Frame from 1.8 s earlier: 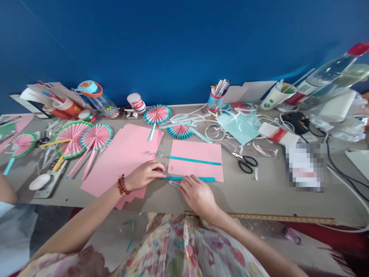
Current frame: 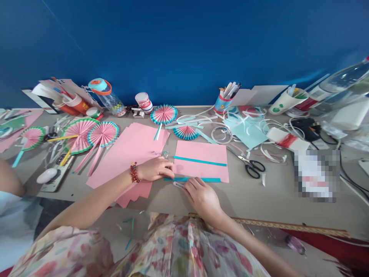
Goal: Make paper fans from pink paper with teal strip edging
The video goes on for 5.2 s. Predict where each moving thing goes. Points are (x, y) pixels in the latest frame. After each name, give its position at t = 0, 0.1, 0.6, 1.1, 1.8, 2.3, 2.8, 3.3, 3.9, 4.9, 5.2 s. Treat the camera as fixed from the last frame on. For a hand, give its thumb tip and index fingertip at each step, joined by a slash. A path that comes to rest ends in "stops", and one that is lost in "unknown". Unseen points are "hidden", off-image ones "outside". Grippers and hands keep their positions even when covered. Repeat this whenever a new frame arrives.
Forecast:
teal paper strip: hidden hidden hidden hidden hidden hidden (201, 176) (197, 180) (199, 186) (208, 152) (204, 129)
teal paper strip: (194, 180) (194, 180) (194, 180) (194, 180) (194, 180) (194, 180) (191, 172) (192, 178) (196, 183) (199, 148) (203, 113)
slim craft knife: (183, 188) (183, 187) (182, 187) (181, 188) (181, 188) (181, 188) (182, 190) (185, 202) (248, 179) (261, 189) (261, 189)
left hand: (170, 175)/(174, 179) (170, 175)/(174, 180) (170, 175)/(173, 180) (171, 178)/(173, 179) (171, 178)/(173, 179) (172, 178)/(173, 179) (172, 179)/(173, 179) (170, 178)/(172, 180) (175, 180)/(176, 180) (179, 152)/(179, 155) (190, 119)/(191, 116)
right hand: (185, 187)/(186, 190) (185, 187)/(185, 190) (183, 187)/(184, 190) (183, 188)/(183, 191) (183, 188)/(183, 191) (183, 186)/(183, 190) (184, 189)/(184, 193) (185, 203)/(186, 204) (248, 178)/(248, 178) (229, 175)/(229, 164) (228, 183)/(229, 172)

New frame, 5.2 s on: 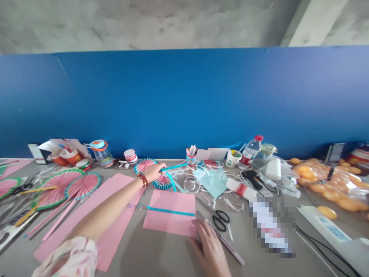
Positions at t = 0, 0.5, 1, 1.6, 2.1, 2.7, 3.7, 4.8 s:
teal paper strip: (171, 212) (171, 212) (171, 212) (171, 212) (165, 240) (173, 231) (179, 227) (174, 244)
teal paper strip: (172, 180) (174, 182) (165, 241) (159, 201) (158, 192) (145, 183) stops
teal paper strip: (175, 167) (176, 172) (166, 170) stops
small pink paper sheet: (171, 212) (171, 212) (171, 212) (171, 212) (166, 237) (166, 237) (165, 204) (164, 202)
left hand: (165, 171)/(165, 169) (163, 169)/(169, 167) (145, 245)/(167, 228) (149, 194)/(151, 194) (152, 187)/(151, 192) (162, 224)/(165, 224) (152, 208)/(163, 205) (140, 255)/(155, 247)
right hand: (194, 238)/(193, 223) (193, 239)/(189, 230) (193, 239)/(190, 242) (190, 241)/(188, 240) (189, 239)/(188, 240) (192, 233)/(190, 236) (196, 229)/(188, 230) (196, 193)/(192, 193)

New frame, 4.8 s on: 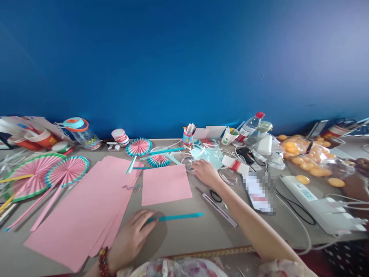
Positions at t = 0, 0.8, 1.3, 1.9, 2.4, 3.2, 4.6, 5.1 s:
thin roll of white double-sided tape: (190, 164) (190, 161) (195, 160) (181, 187) (181, 183) (177, 186) (212, 209) (215, 211)
left hand: (144, 230)/(158, 221) (161, 184)/(166, 171) (185, 146)/(189, 145) (173, 182)/(177, 170) (170, 195)/(173, 193) (164, 199)/(168, 197) (145, 213)/(145, 217) (147, 217)/(147, 220)
right hand: (195, 171)/(191, 171) (201, 158)/(200, 167) (207, 158)/(204, 164) (188, 187)/(187, 192) (180, 199)/(177, 199) (176, 203)/(173, 205) (209, 214)/(205, 208) (212, 214)/(209, 216)

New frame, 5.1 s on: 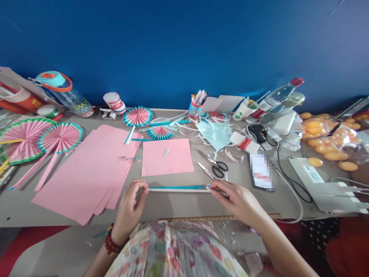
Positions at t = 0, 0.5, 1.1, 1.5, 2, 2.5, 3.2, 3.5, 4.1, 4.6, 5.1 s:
thin roll of white double-sided tape: (217, 187) (214, 185) (212, 184) (213, 182) (213, 182) (213, 181) (217, 180) (216, 180) (216, 179) (216, 177) (215, 175)
right hand: (214, 190)/(210, 191) (211, 190)/(206, 190) (207, 187)/(206, 189) (205, 186)/(206, 188) (204, 186)/(206, 189) (205, 186)/(206, 189) (203, 186)/(206, 190) stops

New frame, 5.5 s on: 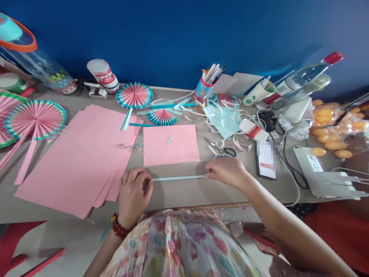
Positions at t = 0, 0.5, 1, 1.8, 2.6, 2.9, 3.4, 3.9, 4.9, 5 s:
teal paper strip: (179, 178) (179, 178) (179, 178) (179, 178) (179, 178) (179, 178) (179, 178) (184, 183) (214, 197) (214, 197)
thin roll of white double-sided tape: (223, 160) (222, 160) (224, 162) (227, 167) (229, 175) (229, 176) (230, 180) (241, 185) (233, 174) (231, 174)
left hand: (149, 180)/(150, 180) (143, 179)/(146, 179) (194, 192)/(201, 190) (196, 193)/(207, 188) (201, 195)/(207, 188) (204, 195)/(210, 185) (206, 204)/(213, 186) (200, 201)/(207, 187) (152, 136)/(157, 133) (144, 127)/(148, 126)
right hand: (207, 174)/(213, 175) (207, 174)/(212, 175) (209, 175)/(212, 175) (217, 178)/(214, 174) (217, 180)/(215, 181) (216, 180)/(215, 183) (215, 183)/(214, 186) (236, 189)/(232, 183) (227, 180)/(222, 173) (225, 181)/(219, 175)

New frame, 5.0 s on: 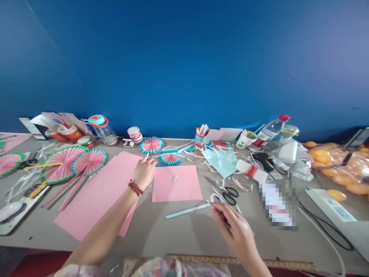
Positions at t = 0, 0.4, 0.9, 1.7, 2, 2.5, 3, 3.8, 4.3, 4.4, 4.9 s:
teal paper strip: (160, 166) (163, 160) (195, 228) (191, 223) (187, 218) stops
thin roll of white double-sided tape: (221, 206) (237, 212) (249, 210) (237, 213) (215, 220) (205, 219) (204, 219) (208, 223) (222, 228) (222, 227) (222, 223)
left hand: (155, 167)/(159, 166) (153, 163)/(154, 164) (187, 218)/(187, 225) (172, 211)/(171, 215) (183, 214)/(184, 215) (191, 217)/(190, 219) (189, 215)/(186, 220) (157, 207)/(153, 215) (160, 214)/(160, 220) (160, 215)/(161, 220) (157, 212)/(157, 216)
right hand: (217, 214)/(212, 208) (235, 217)/(230, 210) (246, 209)/(243, 203) (233, 214)/(229, 210) (212, 221)/(206, 219) (202, 221)/(197, 222) (200, 221)/(195, 221) (208, 227)/(201, 222) (228, 238)/(210, 235) (228, 239)/(208, 232) (226, 242)/(204, 230)

